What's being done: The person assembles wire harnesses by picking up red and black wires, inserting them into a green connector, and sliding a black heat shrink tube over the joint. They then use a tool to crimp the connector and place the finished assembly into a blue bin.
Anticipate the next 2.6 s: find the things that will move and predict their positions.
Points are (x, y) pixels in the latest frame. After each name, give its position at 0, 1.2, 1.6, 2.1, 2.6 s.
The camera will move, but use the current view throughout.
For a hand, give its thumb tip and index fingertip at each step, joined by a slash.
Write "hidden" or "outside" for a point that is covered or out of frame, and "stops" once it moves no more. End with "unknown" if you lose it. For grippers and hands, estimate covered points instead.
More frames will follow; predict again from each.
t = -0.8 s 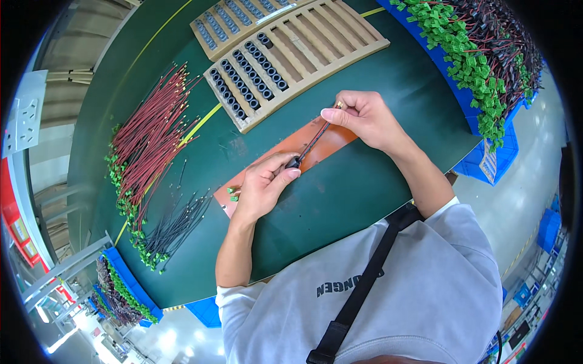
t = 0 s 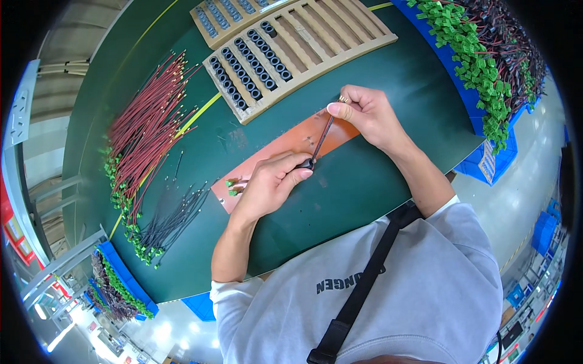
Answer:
red and black wire harness with green connectors and black sleeve: (308, 164) (290, 157) (270, 169) hidden hidden
left hand: (307, 167)/(311, 154) (288, 163)/(289, 149) (272, 168)/(270, 151) (241, 178)/(238, 168) (269, 151)/(271, 147)
right hand: (326, 106)/(350, 115) (321, 118)/(339, 119) (290, 163)/(287, 162) unknown

